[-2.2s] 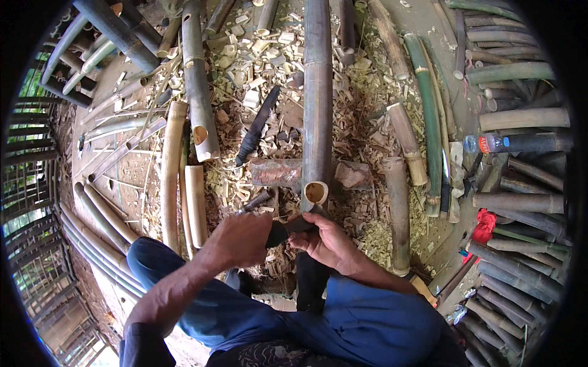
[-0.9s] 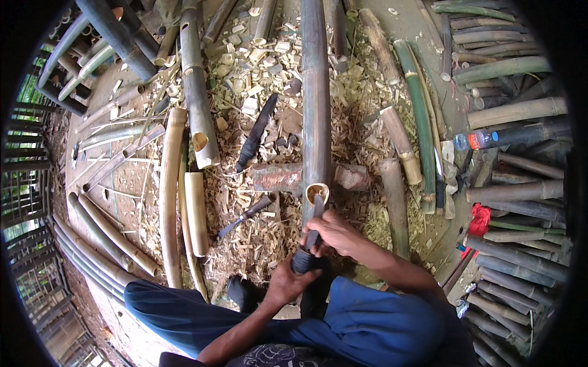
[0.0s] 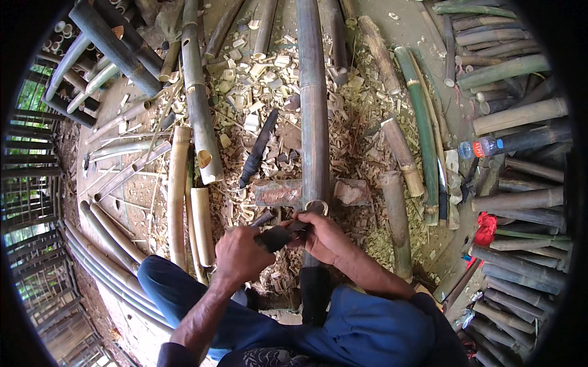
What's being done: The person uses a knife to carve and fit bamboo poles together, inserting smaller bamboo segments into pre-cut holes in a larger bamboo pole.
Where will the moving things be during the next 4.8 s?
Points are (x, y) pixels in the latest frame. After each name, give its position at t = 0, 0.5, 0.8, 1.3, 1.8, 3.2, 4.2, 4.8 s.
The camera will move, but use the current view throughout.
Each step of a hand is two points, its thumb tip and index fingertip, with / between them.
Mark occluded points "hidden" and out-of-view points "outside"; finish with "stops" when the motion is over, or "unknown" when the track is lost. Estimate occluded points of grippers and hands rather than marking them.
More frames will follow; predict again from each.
curved carving knife with black-wrapped handle: (284, 234) (282, 235) (289, 231) (301, 222) (289, 225) (284, 244) (299, 211) (303, 216)
left hand: (270, 258)/(258, 246) (270, 257)/(259, 245) (288, 228)/(286, 225) (276, 230)/(273, 222) (271, 240)/(262, 232) (276, 270)/(267, 261) (270, 214)/(268, 211) (286, 226)/(276, 220)
right hand: (302, 216)/(292, 219) (298, 218)/(289, 220) (315, 212)/(306, 210) (313, 211)/(304, 208) (304, 210)/(295, 211) (303, 226)/(294, 234) (309, 206)/(297, 205) (308, 209)/(299, 207)

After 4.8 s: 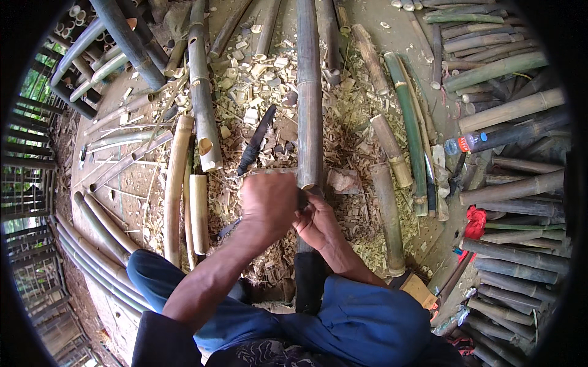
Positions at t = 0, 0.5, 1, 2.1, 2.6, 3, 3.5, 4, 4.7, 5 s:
curved carving knife with black-wrapped handle: (301, 199) (356, 233) (344, 217) (331, 194) (316, 190) (326, 208) (327, 206) (327, 205) (326, 190) (309, 238)
left hand: (286, 206)/(276, 200) (345, 274)/(354, 258) (360, 255)/(394, 225) (362, 203)/(383, 167) (360, 188)/(339, 144) (370, 243)/(375, 188) (367, 236)/(370, 196) (343, 244)/(366, 214) (341, 208)/(310, 168) (298, 268)/(287, 235)
right hand: (306, 194)/(298, 192) (355, 236)/(350, 234) (351, 215)/(354, 215) (356, 181)/(361, 177) (348, 182)/(347, 177) (343, 219)/(343, 213) (345, 213)/(347, 206) (333, 211)/(337, 201) (333, 189)/(339, 187) (316, 227)/(303, 234)

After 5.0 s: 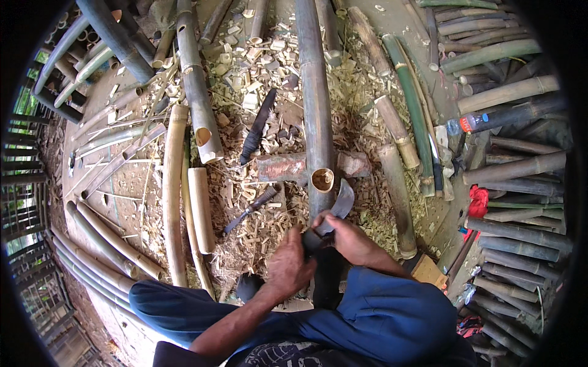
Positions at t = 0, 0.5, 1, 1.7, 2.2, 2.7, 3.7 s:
curved carving knife with black-wrapped handle: (325, 228) (291, 195) (333, 223) (295, 194) (344, 222) (372, 214) hidden
short tan bamboo segment with a shaved end: (398, 131) (398, 131) (398, 131) (398, 131) (398, 131) (399, 134) (244, 166)
left hand: (313, 260)/(298, 227) (269, 220)/(267, 205) (341, 244)/(326, 242) (265, 205)/(262, 197) (292, 281)/(286, 261) (292, 224)/(290, 204) (240, 176)/(247, 148)
right hand: (330, 215)/(316, 224) (302, 188)/(293, 193) (328, 201)/(332, 214) (307, 181)/(294, 187) (335, 212)/(330, 205) (410, 162)/(423, 148) (285, 206)/(291, 163)

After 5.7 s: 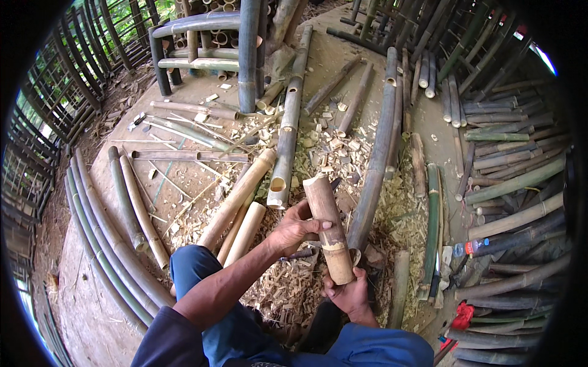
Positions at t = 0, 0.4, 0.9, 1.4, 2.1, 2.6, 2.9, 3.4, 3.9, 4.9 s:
short tan bamboo segment with a shaved end: (329, 229) (328, 227) (325, 211) (318, 211) (315, 208) (310, 208) (338, 232) (395, 247) (383, 262) (373, 260)
left hand: (330, 224)/(328, 201) (324, 221)/(325, 200) (310, 199)/(309, 185) (315, 210)/(315, 193) (315, 211)/(314, 192) (311, 206)/(308, 193) (319, 237)/(338, 205) (391, 261)/(415, 236) (370, 279)/(396, 261) (317, 209)/(321, 196)
right hand: (358, 267)/(328, 267) (358, 264)/(333, 258) (363, 244)/(335, 252) (332, 255)/(353, 231) (355, 242)/(323, 250) (349, 245)/(329, 244) (361, 251)/(353, 256) (365, 272)/(372, 248) (356, 270)/(364, 257) (372, 246)/(372, 237)

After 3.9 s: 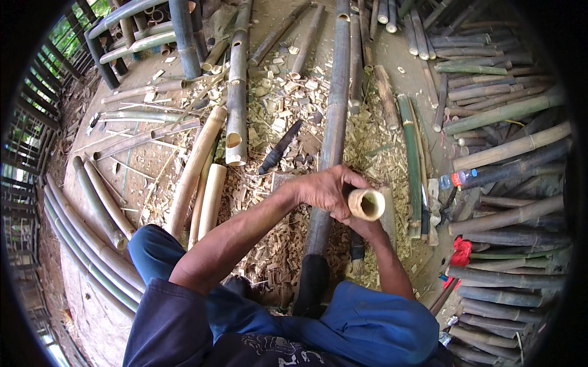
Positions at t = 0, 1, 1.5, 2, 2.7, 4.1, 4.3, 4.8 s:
curved carving knife with black-wrapped handle: (356, 248) (356, 248) (356, 248) (356, 248) (356, 248) (313, 228) (314, 235) (316, 229)
short tan bamboo segment with a shaved end: (356, 202) (341, 203) (354, 211) (326, 205) (403, 196) stops
left hand: (347, 223)/(374, 199) (277, 157)/(281, 142) (359, 235)/(374, 198) (333, 228)/(340, 195) (348, 211)/(345, 198) (289, 238)/(286, 227) (292, 254)/(286, 241) (294, 250)/(291, 237)
right hand: (334, 215)/(340, 200) (341, 185)/(341, 175) (379, 211)/(379, 199) (345, 243)/(359, 222) (400, 210)/(414, 200) (321, 221)/(309, 225) (326, 223)/(316, 226) (325, 220)/(314, 223)

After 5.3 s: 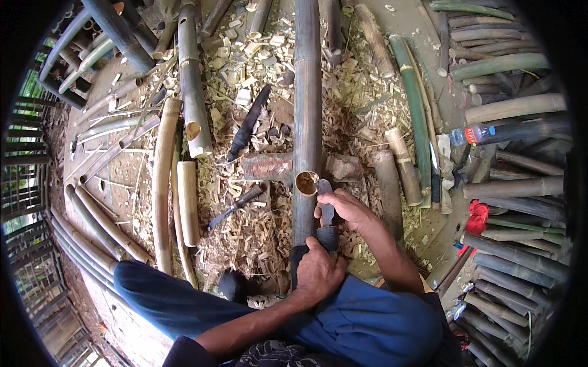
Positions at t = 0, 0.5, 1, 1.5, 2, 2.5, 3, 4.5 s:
curved carving knife with black-wrapped handle: (327, 225) (278, 209) hidden hidden hidden hidden hidden (317, 224)
left hand: (339, 258)/(315, 249) (261, 230)/(249, 219) (304, 207)/(297, 206) (356, 208)/(389, 179) (328, 171)/(309, 123) (347, 225)/(375, 170) (350, 230)/(371, 191) (329, 234)/(358, 214)
right hand: (319, 199)/(316, 210) (285, 190)/(280, 196) (322, 184)/(299, 184) (356, 198)/(365, 186) (330, 160)/(330, 155) (340, 215)/(337, 199) (340, 219)/(338, 199) (311, 209)/(307, 206)

